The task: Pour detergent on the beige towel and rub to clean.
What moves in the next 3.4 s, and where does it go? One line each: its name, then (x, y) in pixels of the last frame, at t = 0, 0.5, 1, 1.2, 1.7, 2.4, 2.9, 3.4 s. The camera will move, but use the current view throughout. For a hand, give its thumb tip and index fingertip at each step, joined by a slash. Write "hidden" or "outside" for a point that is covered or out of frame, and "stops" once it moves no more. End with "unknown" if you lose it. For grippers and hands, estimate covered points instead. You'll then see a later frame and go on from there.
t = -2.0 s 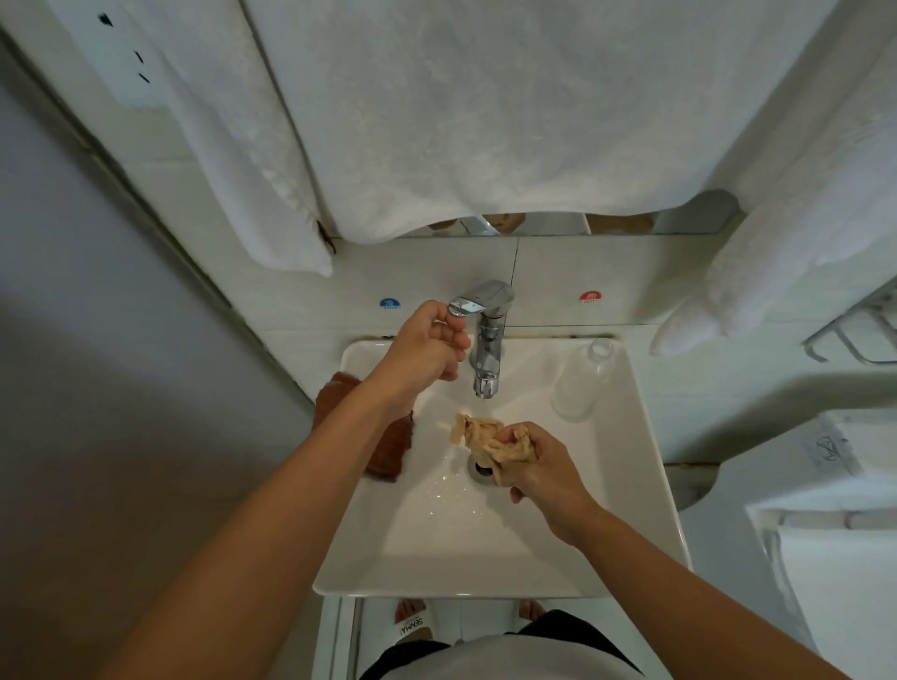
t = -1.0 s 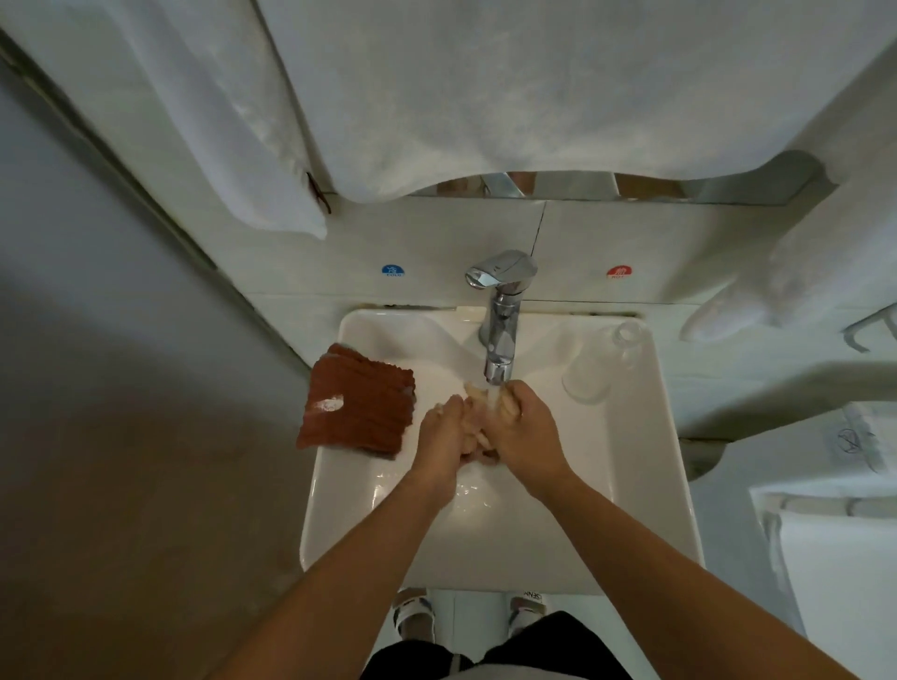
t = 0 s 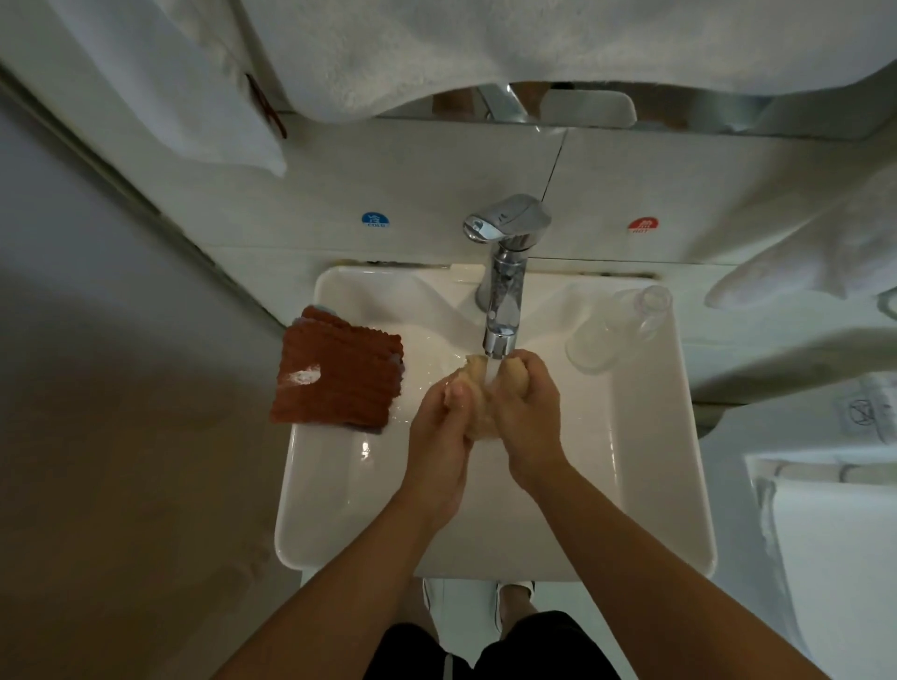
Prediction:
beige towel: (484, 393) (470, 434) (476, 393) (468, 437) (475, 420) (485, 414) (472, 431) (492, 413)
left hand: (457, 379)/(474, 377) (451, 356)/(459, 360) (466, 351)/(471, 361) (466, 378)/(467, 374) (449, 353)/(460, 361) (485, 382)/(487, 385) (459, 356)/(462, 371) (479, 384)/(485, 387)
right hand: (493, 363)/(493, 362) (469, 381)/(472, 383) (494, 370)/(474, 370) (471, 393)/(467, 395) (467, 371)/(473, 389) (502, 360)/(504, 361) (463, 397)/(469, 397) (483, 379)/(490, 386)

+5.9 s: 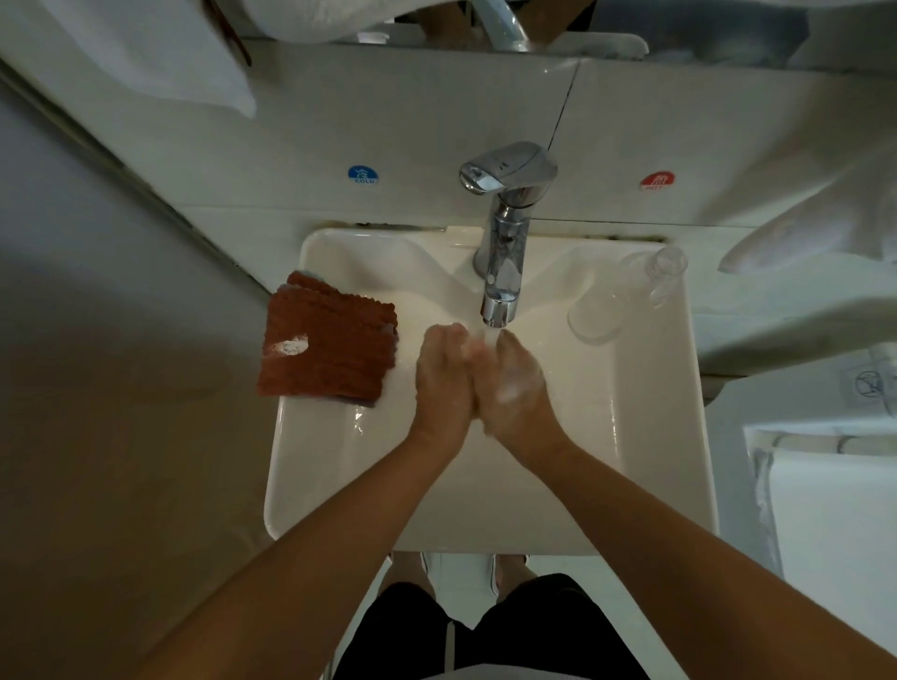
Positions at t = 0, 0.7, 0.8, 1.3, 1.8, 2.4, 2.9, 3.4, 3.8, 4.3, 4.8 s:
beige towel: hidden (493, 366) (505, 368) hidden hidden (533, 416) (547, 409) (562, 401) (574, 395) (567, 440) (481, 411)
left hand: (462, 331)/(475, 335) (478, 329)/(486, 349) (483, 344)/(495, 355) (494, 359)/(485, 361) (497, 334)/(493, 344) (517, 385)/(529, 387) (492, 349)/(508, 361) (501, 350)/(509, 371) (566, 356)/(566, 371) (554, 351)/(552, 384) (473, 358)/(493, 375)
right hand: (469, 353)/(463, 354) (489, 343)/(513, 331) (493, 344)/(505, 348) (462, 359)/(473, 353) (490, 335)/(488, 340) (550, 385)/(541, 371) (486, 345)/(483, 369) (511, 343)/(508, 381) (587, 381)/(581, 359) (573, 345)/(548, 370) (471, 345)/(469, 370)

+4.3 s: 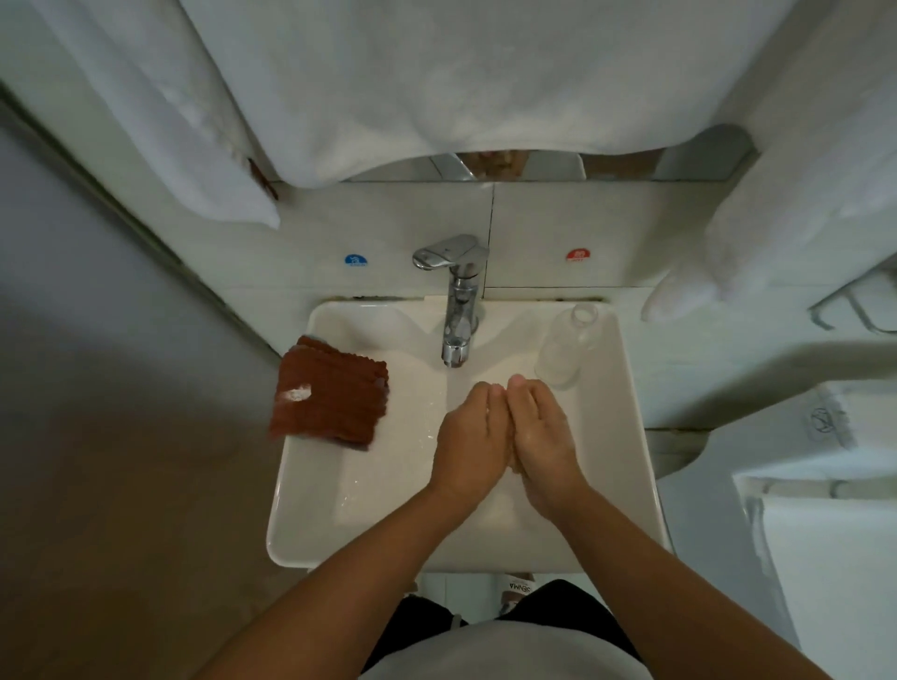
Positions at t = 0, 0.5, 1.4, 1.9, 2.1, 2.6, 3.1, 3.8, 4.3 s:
beige towel: (513, 456) (451, 441) (497, 430) (526, 424) (525, 414) (513, 401) (470, 405) hidden hidden
left hand: (497, 383)/(502, 412) (441, 396)/(459, 410) (504, 411)/(528, 418) (531, 355)/(526, 382) (498, 324)/(494, 300) (413, 309)/(414, 270) (451, 401)/(452, 383) (446, 393)/(459, 404) (446, 398)/(455, 417)
right hand: (511, 377)/(496, 399) (442, 387)/(439, 407) (511, 399)/(511, 429) (532, 367)/(509, 394) (521, 388)/(522, 392) (506, 390)/(514, 381) (483, 388)/(471, 361) (465, 389)/(453, 402) (465, 396)/(457, 424)

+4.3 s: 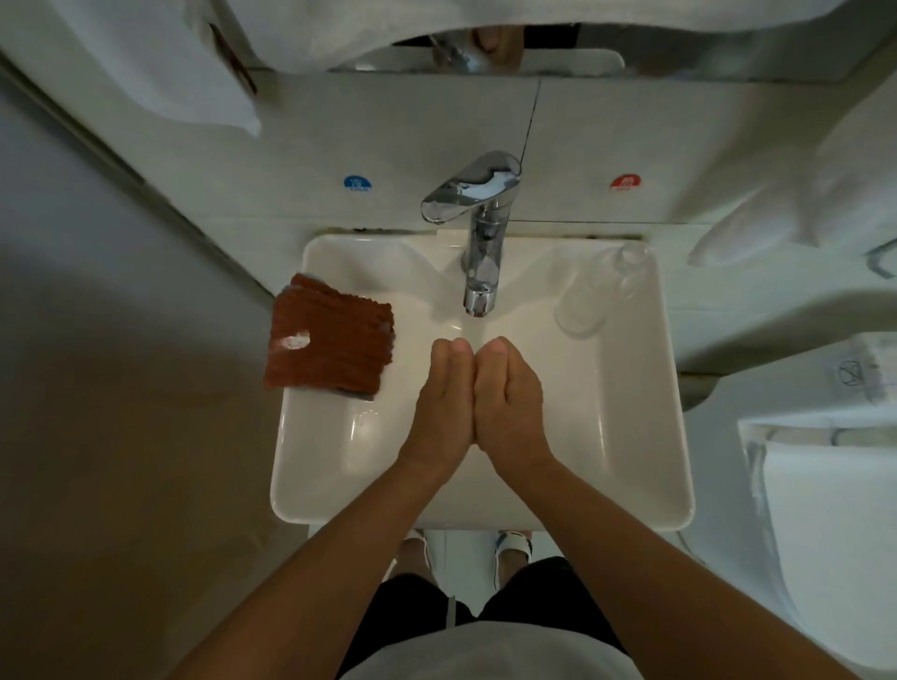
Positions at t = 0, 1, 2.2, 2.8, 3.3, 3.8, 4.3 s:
beige towel: hidden (490, 399) hidden hidden (472, 385) (492, 367) (508, 385)
left hand: (466, 351)/(478, 373) (476, 348)/(482, 373) (474, 329)/(499, 359) (451, 331)/(504, 365) (443, 325)/(470, 362) (476, 379)/(469, 367) (497, 374)/(449, 385)
right hand: (491, 349)/(480, 381) (486, 364)/(481, 390) (497, 339)/(486, 374) (485, 331)/(480, 379) (479, 330)/(475, 377) (480, 395)/(513, 365) (539, 404)/(540, 359)

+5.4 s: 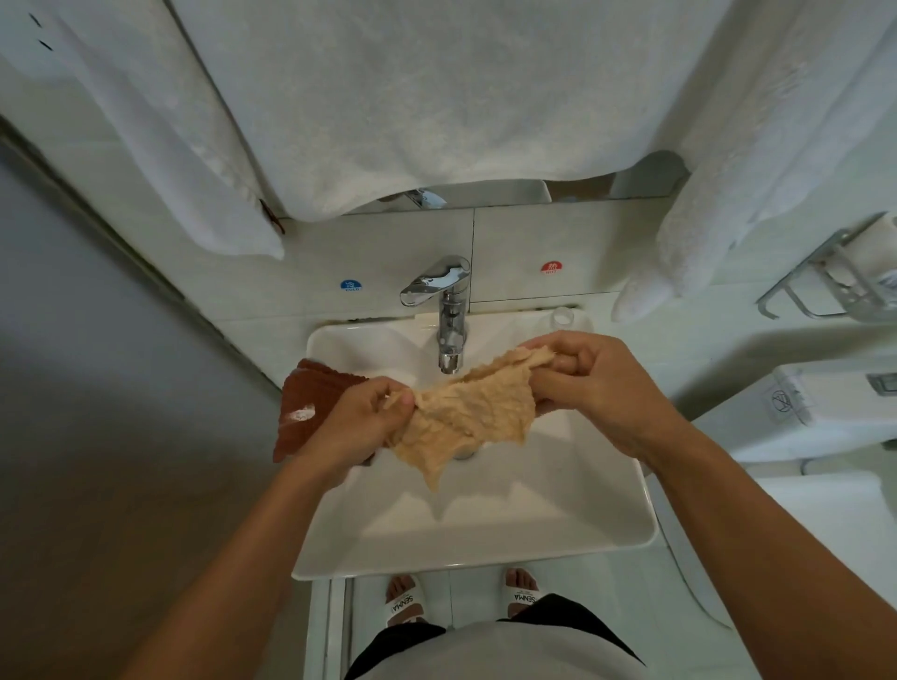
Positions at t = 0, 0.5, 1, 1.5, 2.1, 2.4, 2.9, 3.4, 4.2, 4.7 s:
beige towel: (469, 412) (478, 396) (474, 404) (461, 416) (464, 413) (470, 407) (507, 402) (606, 392) (600, 392) (581, 388)
left hand: (413, 394)/(416, 407) (431, 409)/(432, 417) (404, 424)/(421, 410) (408, 419)/(415, 402) (384, 389)/(399, 389) (392, 396)/(397, 415) (432, 388)/(436, 401) (533, 407)/(544, 400) (587, 411)/(576, 397) (551, 407)/(546, 390)
right hand: (528, 379)/(516, 357) (533, 359)/(550, 343) (550, 383)/(522, 381) (521, 440)/(508, 407) (541, 379)/(536, 376) (553, 367)/(551, 373) (589, 396)/(586, 391) (676, 399)/(691, 397) (646, 410)/(643, 386) (599, 407)/(595, 389)

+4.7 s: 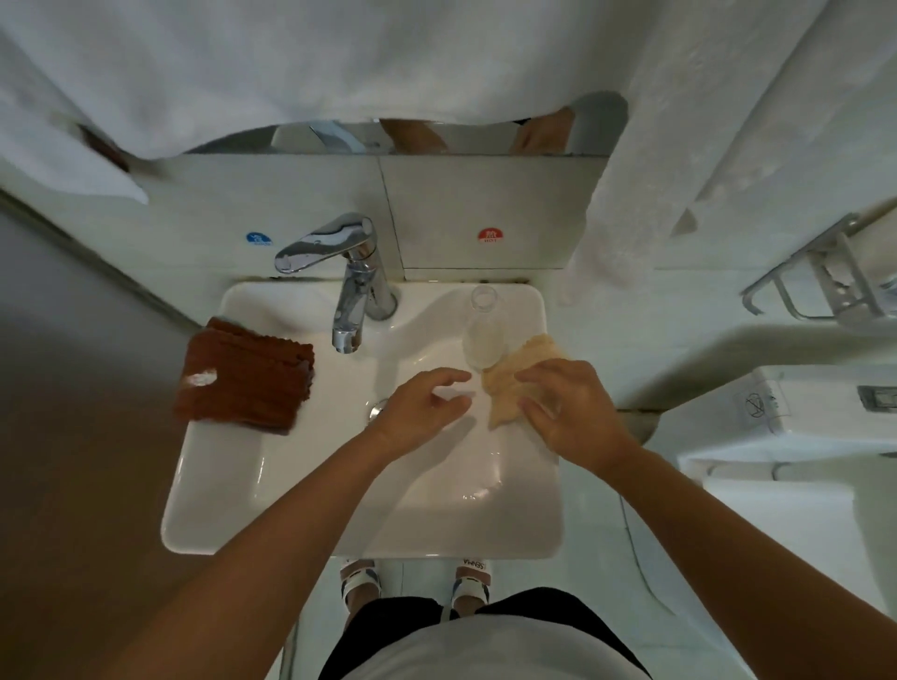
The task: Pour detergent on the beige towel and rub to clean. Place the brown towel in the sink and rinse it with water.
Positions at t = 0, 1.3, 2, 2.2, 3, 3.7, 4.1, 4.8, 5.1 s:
brown towel: (245, 379) (248, 380) (220, 371) (216, 371) (277, 415) (381, 423) (365, 424) (358, 426) (372, 421)
chrome faucet handle: (325, 244) (325, 244) (325, 244) (325, 244) (325, 244) (325, 244) (325, 244) (361, 235) (374, 232)
left hand: (470, 396)/(471, 375) (174, 389)/(180, 376) (153, 390)/(144, 371) (149, 392)/(117, 332) (205, 418)/(213, 379) (339, 453)/(340, 413) (326, 421)/(328, 397) (301, 313)/(307, 277) (321, 448)/(346, 436)
right hand: (524, 401)/(522, 380) (239, 415)/(250, 381) (252, 391)/(271, 382) (259, 376)/(276, 371) (355, 415)/(323, 418) (428, 443)/(442, 399) (392, 430)/(400, 392) (407, 425)/(408, 404) (411, 460)/(408, 436)

